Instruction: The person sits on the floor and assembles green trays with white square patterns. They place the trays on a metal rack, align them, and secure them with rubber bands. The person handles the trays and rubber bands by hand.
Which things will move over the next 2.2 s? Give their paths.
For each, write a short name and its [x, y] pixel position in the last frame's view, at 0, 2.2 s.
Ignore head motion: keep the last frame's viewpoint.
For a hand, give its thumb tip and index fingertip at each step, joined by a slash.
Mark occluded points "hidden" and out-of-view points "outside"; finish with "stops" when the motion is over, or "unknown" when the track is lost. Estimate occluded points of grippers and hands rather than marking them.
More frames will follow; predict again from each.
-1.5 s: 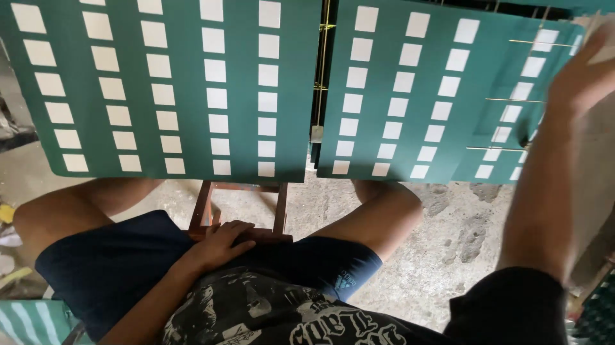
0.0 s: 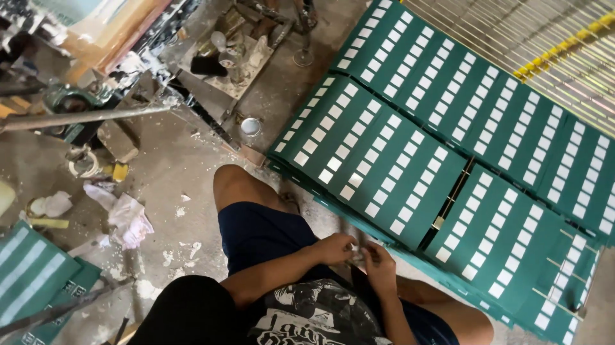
left hand: [355, 259]/[355, 248] [198, 12]/[199, 5]
right hand: [365, 251]/[369, 244] [367, 200]/[383, 180]

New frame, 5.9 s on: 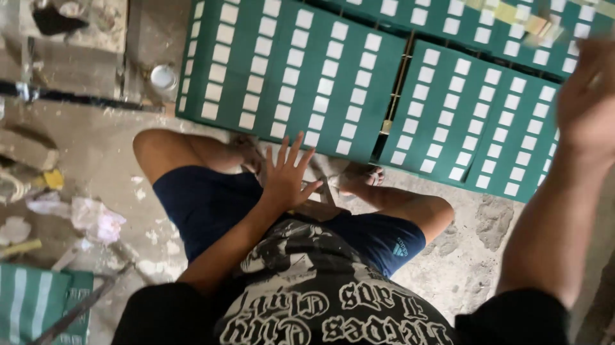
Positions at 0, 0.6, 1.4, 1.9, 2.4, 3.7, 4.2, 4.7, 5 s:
left hand: [318, 179]/[309, 146] [317, 179]/[307, 148] [320, 170]/[304, 139] [316, 171]/[301, 142] [292, 137]/[273, 107] [304, 138]/[289, 105] [327, 158]/[328, 128] [317, 145]/[310, 115] [306, 140]/[293, 110]

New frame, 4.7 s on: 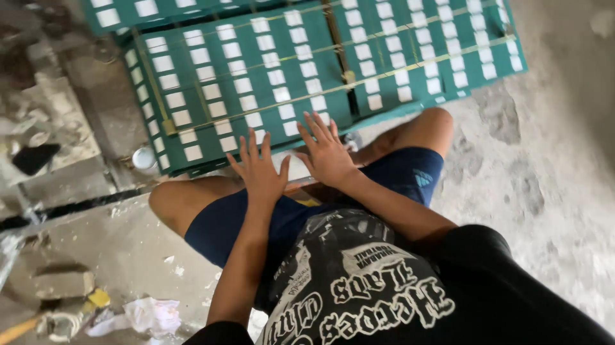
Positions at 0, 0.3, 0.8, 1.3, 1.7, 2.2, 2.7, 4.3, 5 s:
left hand: [288, 155]/[266, 134] [275, 156]/[249, 138] [268, 158]/[241, 138] [267, 157]/[239, 141] [265, 156]/[240, 141] [263, 166]/[236, 152] [263, 158]/[232, 143] outside [317, 160]/[308, 139]
right hand: [299, 156]/[300, 125] [284, 160]/[277, 127] [273, 163]/[267, 131] [277, 162]/[272, 129] [278, 154]/[275, 122] [281, 151]/[273, 116] [273, 142]/[264, 105] [248, 154]/[231, 116] [347, 58]/[327, 32]

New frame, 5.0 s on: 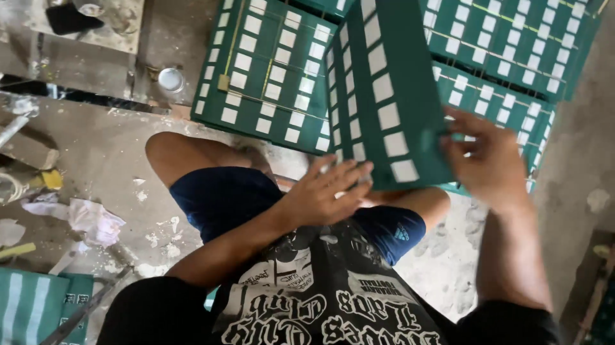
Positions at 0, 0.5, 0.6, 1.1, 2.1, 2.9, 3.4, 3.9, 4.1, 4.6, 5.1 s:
green sheet with white squares: [384, 91] [501, 24] [483, 10] [418, 8] outside stops
left hand: [363, 202]/[369, 182] [342, 163]/[334, 128] [340, 162]/[330, 127] [345, 164]/[344, 130] [347, 161]/[344, 128] [314, 164]/[313, 160] [310, 172]/[303, 168] [308, 174]/[302, 170] [318, 178]/[313, 156] [126, 37]/[69, 23] outside
right hand: [446, 138]/[445, 107] [579, 49]/[586, 35] [553, 39]/[564, 20] [462, 54]/[471, 44] [363, 145]/[370, 125] [361, 159]/[361, 155] [344, 180]/[345, 170] [346, 172]/[345, 168] [348, 167]/[353, 150] [344, 168]/[347, 143] [351, 164]/[352, 137]

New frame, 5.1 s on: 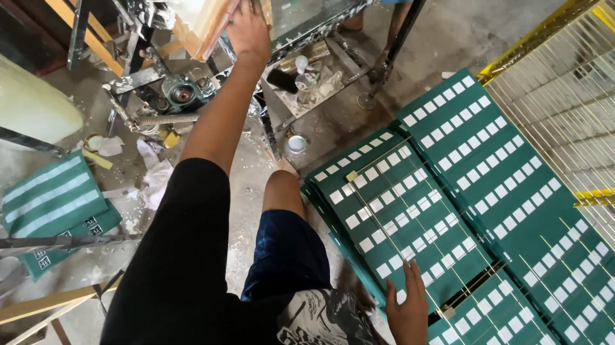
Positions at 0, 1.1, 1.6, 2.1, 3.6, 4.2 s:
green sheet with white squares: hidden [432, 195] [545, 279] [532, 262] [555, 244] [555, 244]
left hand: [272, 29]/[247, 1] [398, 288]/[408, 279] [356, 254]/[375, 236] [360, 255]/[379, 238] [373, 255]/[390, 230] [364, 245]/[379, 222]
right hand: [389, 282]/[406, 263] [436, 262]/[441, 258] outside [567, 329]/[580, 333] [403, 274]/[434, 265] [389, 272]/[413, 256]

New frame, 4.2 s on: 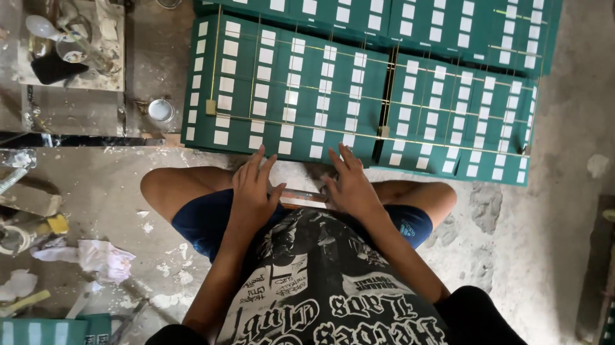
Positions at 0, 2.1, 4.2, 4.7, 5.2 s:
left hand: [283, 185]/[274, 157] outside [290, 161]/[286, 149] [331, 161]/[321, 136] [319, 161]/[308, 135]
right hand: [326, 179]/[331, 149] [289, 169]/[289, 138] unknown

